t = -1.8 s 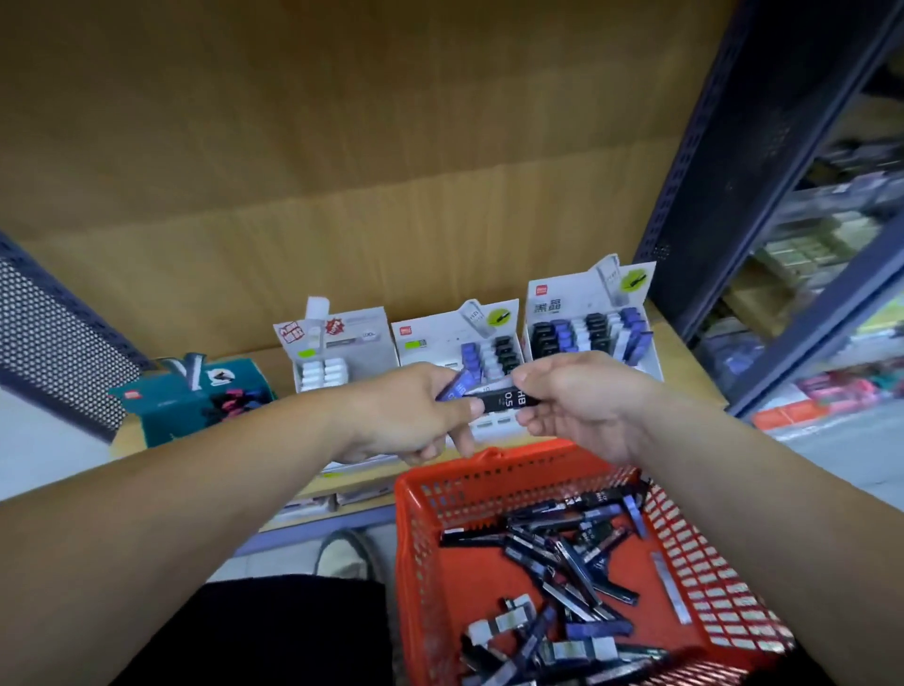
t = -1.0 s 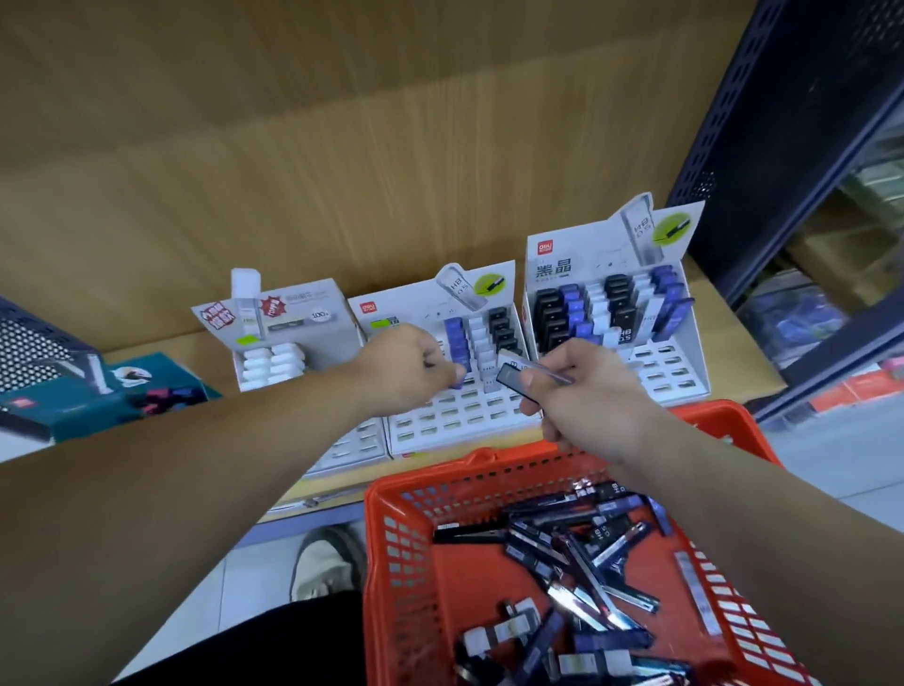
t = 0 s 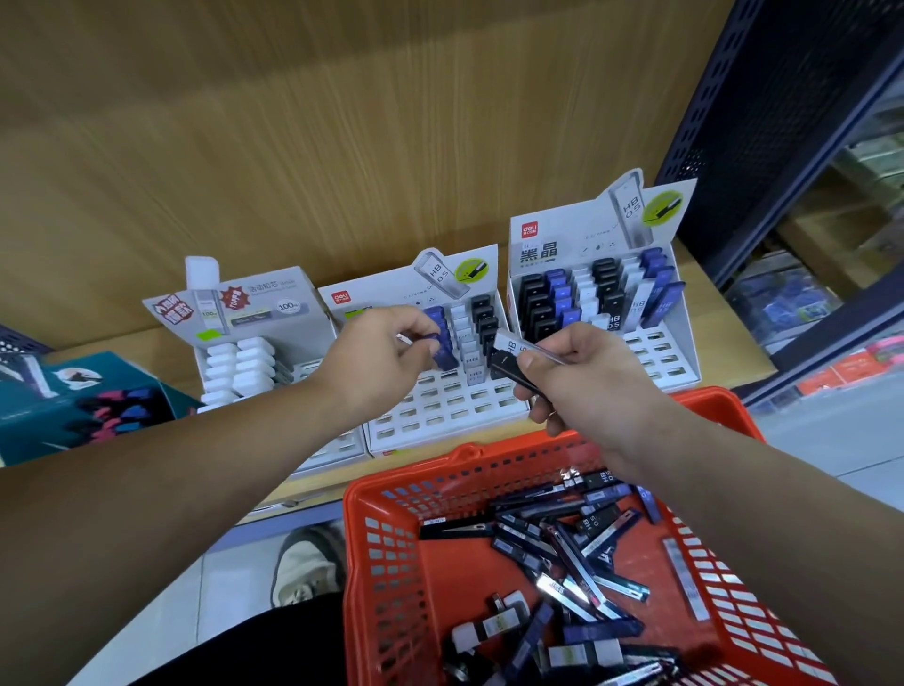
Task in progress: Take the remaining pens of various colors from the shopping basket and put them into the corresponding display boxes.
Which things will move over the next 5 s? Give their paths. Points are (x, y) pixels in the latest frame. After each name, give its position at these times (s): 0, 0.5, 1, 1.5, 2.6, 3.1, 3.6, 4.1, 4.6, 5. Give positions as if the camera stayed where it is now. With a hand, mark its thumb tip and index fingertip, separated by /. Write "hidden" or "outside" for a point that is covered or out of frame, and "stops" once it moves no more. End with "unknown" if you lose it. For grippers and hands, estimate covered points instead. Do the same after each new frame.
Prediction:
pale grey HB lead case: (523, 348) (519, 346) (520, 363) (463, 381) hidden (479, 386) stops
black HB lead case: (513, 369) (512, 369) (503, 384) (549, 385) (539, 344) (491, 366) (497, 376) stops
left hand: (430, 342)/(437, 347) (438, 356)/(448, 355) (493, 345)/(494, 346) (456, 375)/(453, 359) (507, 348)/(506, 334) (480, 350)/(485, 339) (483, 365)/(491, 367) (532, 418)/(534, 423) outside/(498, 584) (536, 638)/(504, 555)
right hand: (526, 354)/(529, 358) (524, 352)/(527, 358) (517, 370)/(507, 366) (550, 383)/(538, 369) (551, 347)/(564, 345) (578, 373)/(587, 387) (570, 379)/(579, 396) (628, 537)/(651, 551) (556, 674)/outside (573, 591)/(578, 602)

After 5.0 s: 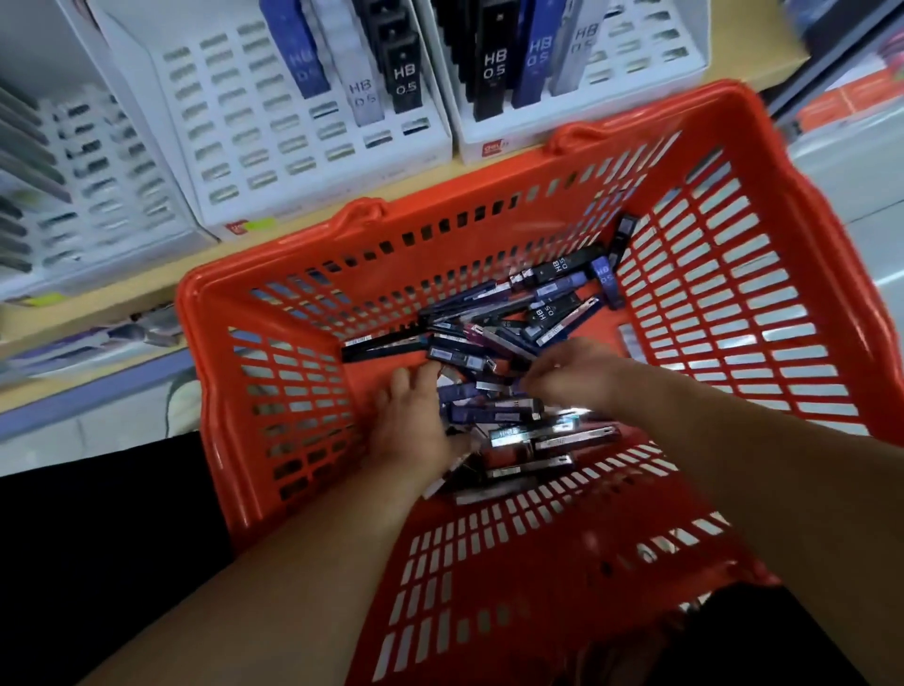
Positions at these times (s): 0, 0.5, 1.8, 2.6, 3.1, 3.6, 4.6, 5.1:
long dark blue lead case: hidden hidden hidden (424, 346) (409, 324) (43, 189) hidden outside
short purple lead case: hidden hidden hidden (409, 354) (387, 332) outside hidden outside
short black lead case: hidden hidden hidden hidden (360, 344) outside hidden outside
long dark red lead case: hidden hidden hidden hidden (477, 313) (515, 152) hidden hidden
left hand: (482, 439)/(444, 365) (485, 397)/(464, 283) (496, 374)/(475, 357) (452, 360)/(426, 375) (465, 364)/(414, 372) (287, 398)/(104, 382) unknown
right hand: (521, 386)/(527, 397) (493, 389)/(500, 271) (519, 378)/(525, 305) (495, 372)/(480, 325) (471, 347)/(473, 309) outside/(297, 45) unknown

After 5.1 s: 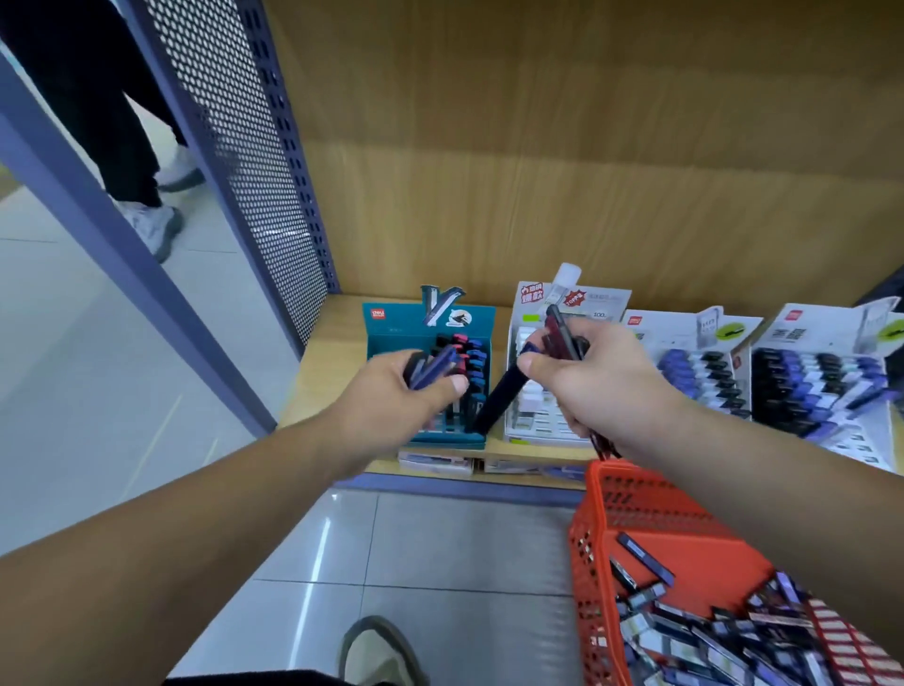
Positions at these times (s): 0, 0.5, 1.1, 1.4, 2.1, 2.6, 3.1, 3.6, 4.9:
long dark blue lead case: (501, 395) (483, 398) (491, 395) (482, 394) (476, 405) (471, 410) (455, 376) (452, 380) (440, 394)
blue-capped black lead case: hidden hidden hidden hidden (453, 392) (456, 366) (414, 346) stops
short purple lead case: (435, 368) (442, 377) (449, 377) (446, 377) (450, 361) (434, 340) (398, 327) (401, 333) (417, 379)
short black lead case: (414, 368) (428, 369) (433, 373) (434, 369) (438, 359) (421, 335) (387, 323) (390, 329) (399, 380)
long black lead case: (569, 344) (519, 351) (527, 347) (518, 343) (510, 353) (499, 352) (487, 337) (490, 336) (479, 350)
long dark red lead case: (562, 351) (512, 358) (521, 354) (512, 350) (504, 359) (494, 359) (481, 343) (484, 343) (473, 356)
left hand: (460, 383)/(439, 399) (458, 395)/(447, 385) (458, 389)/(458, 385) (452, 391)/(455, 380) (457, 378)/(454, 371) (446, 353)/(440, 354) (407, 339)/(403, 336) (411, 343)/(409, 340) (443, 393)/(440, 389)
right hand: (524, 354)/(531, 357) (489, 368)/(493, 368) (501, 363)/(502, 360) (493, 358)/(495, 358) (483, 367)/(486, 365) (474, 371)/(473, 366) (464, 351)/(466, 349) (465, 350)/(467, 347) (452, 368)/(454, 361)

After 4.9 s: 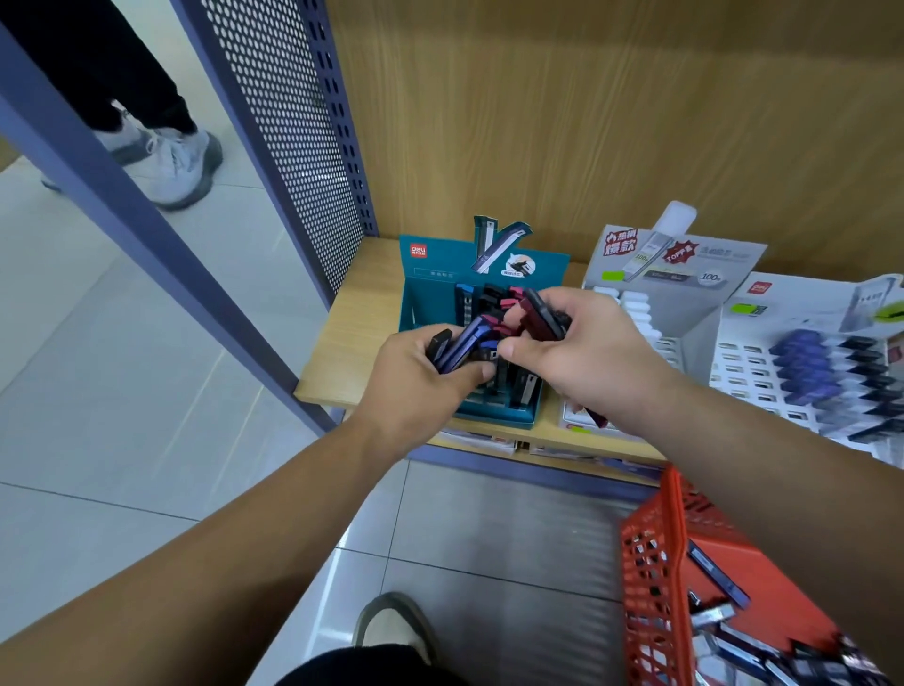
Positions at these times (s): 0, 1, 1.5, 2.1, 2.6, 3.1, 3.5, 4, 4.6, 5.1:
pink-capped dark lead case: hidden (479, 346) (474, 344) (469, 386) (464, 376) (500, 379) (499, 378) (501, 376) hidden hidden
long dark red lead case: hidden hidden hidden hidden hidden hidden hidden hidden (552, 354) (574, 313)
short purple lead case: (460, 345) (469, 344) (463, 339) (480, 333) (451, 339) (438, 373) (442, 384) (442, 384) (446, 358) (496, 291)
short black lead case: (438, 345) (453, 337) (440, 335) (435, 346) (419, 353) (420, 382) (421, 396) (423, 395) (430, 351) (482, 283)
long black lead case: (545, 314) (581, 304) (564, 306) hidden hidden hidden hidden hidden hidden hidden
long dark red lead case: (537, 321) (582, 347) (579, 348) (578, 351) (572, 356) (521, 336) (524, 346) (523, 347) (579, 292) (613, 257)
left hand: (492, 366)/(489, 361) (503, 372)/(494, 362) (504, 379)/(475, 375) (488, 342)/(502, 372) (466, 352)/(480, 361) (448, 381)/(455, 386) (451, 396)/(458, 403) (451, 395)/(460, 404) (451, 402)/(452, 393) (562, 326)/(528, 341)
right hand: (507, 335)/(511, 327) (532, 311)/(540, 318) (515, 325)/(517, 325) (510, 328)/(512, 331) (502, 334)/(503, 329) (503, 352)/(509, 346) (503, 359)/(500, 347) (518, 364)/(515, 338) (529, 253)/(531, 282) (586, 210)/(552, 241)

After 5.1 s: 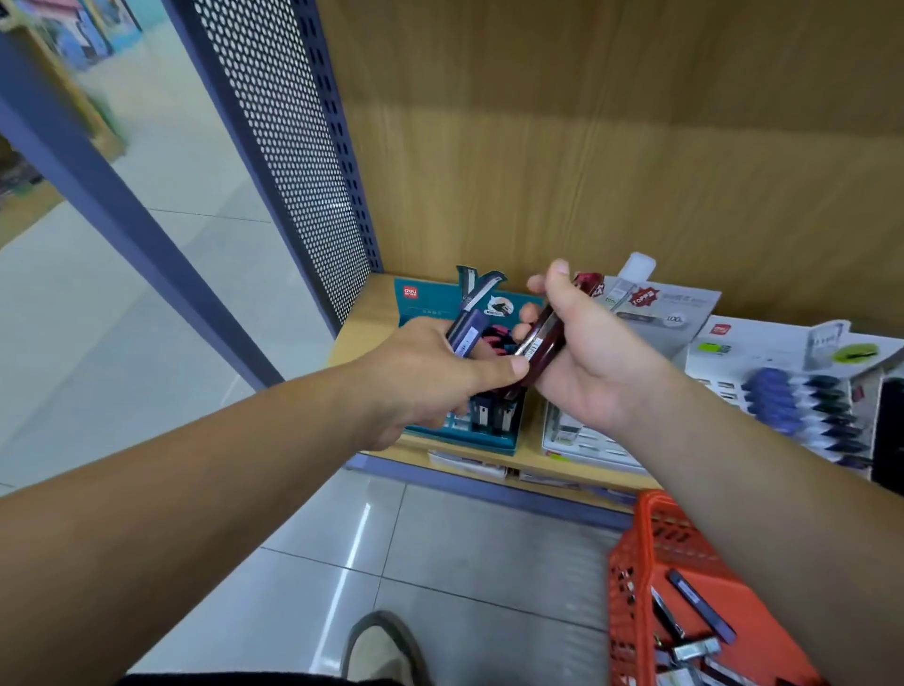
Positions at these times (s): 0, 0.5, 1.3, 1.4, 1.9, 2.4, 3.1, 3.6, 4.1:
long dark red lead case: (537, 352) (477, 326) (447, 373) (451, 372) (437, 378) (420, 330) (430, 342) (437, 340) hidden
short purple lead case: (468, 332) (392, 312) (421, 323) (422, 322) (418, 320) (398, 298) (409, 318) (421, 314) (458, 341)
short black lead case: (456, 325) (377, 306) (411, 315) (412, 314) (407, 310) (387, 291) (402, 309) (416, 307) (452, 330)
long black lead case: hidden hidden (544, 371) (555, 374) (537, 309) (526, 313) (517, 324) stops
long dark red lead case: (572, 304) (561, 356) (528, 352) (534, 348) (522, 304) (511, 306) (507, 322) (509, 323) (508, 330)
left hand: (524, 364)/(496, 376) (439, 339)/(424, 336) (444, 353)/(438, 342) (444, 353)/(442, 340) (440, 342)/(443, 333) (411, 310)/(415, 304) (418, 325)/(422, 324) (430, 320)/(424, 320) (470, 360)/(459, 357)
right hand: (548, 263)/(519, 289) (531, 282)/(522, 315) (496, 337)/(489, 340) (501, 336)/(495, 339) (501, 333)/(505, 332) (493, 327)/(496, 333) (489, 338)/(492, 336) (494, 340)/(493, 336) (487, 350)/(498, 345)

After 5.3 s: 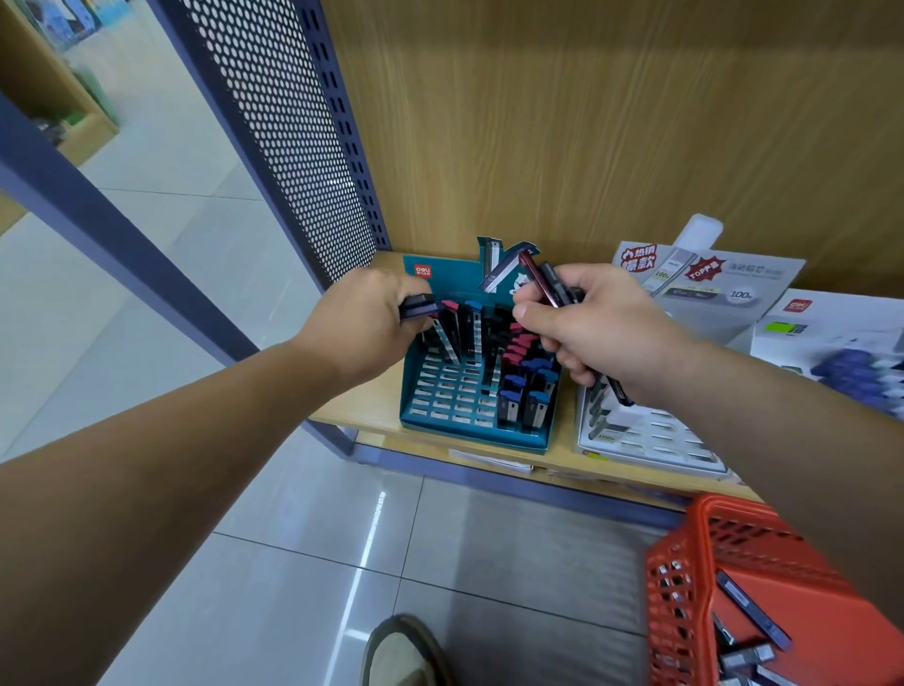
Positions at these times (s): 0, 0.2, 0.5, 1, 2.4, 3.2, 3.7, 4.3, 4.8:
short purple lead case: (420, 308) (442, 312) (463, 306) (497, 297) (523, 367) (575, 257) (560, 274) (550, 282) (549, 278)
short black lead case: (417, 300) (435, 302) (455, 293) (412, 270) (510, 298) (388, 244) (411, 250) (387, 233) (407, 286)
long black lead case: (562, 293) (560, 290) (542, 277) (611, 324) (623, 387) (471, 279) (435, 362) (395, 359) (348, 392)
long dark red lead case: (548, 290) (545, 286) (522, 270) (601, 317) (643, 403) (632, 361) (632, 344) (507, 314) (460, 344)
left hand: (424, 316)/(414, 325) (448, 333)/(448, 322) (506, 367)/(477, 339) (460, 282)/(478, 297) (573, 345)/(566, 336) (432, 234)/(416, 269) (496, 237)/(488, 258) (471, 266)/(435, 258) (442, 328)/(443, 313)
right hand: (519, 307)/(519, 307) (518, 306)/(519, 303) (481, 305)/(486, 285) (544, 288)/(547, 302) (525, 394)/(552, 410) (569, 302)/(581, 333) (563, 310)/(575, 334) (534, 300)/(569, 345) (541, 300)/(561, 330)

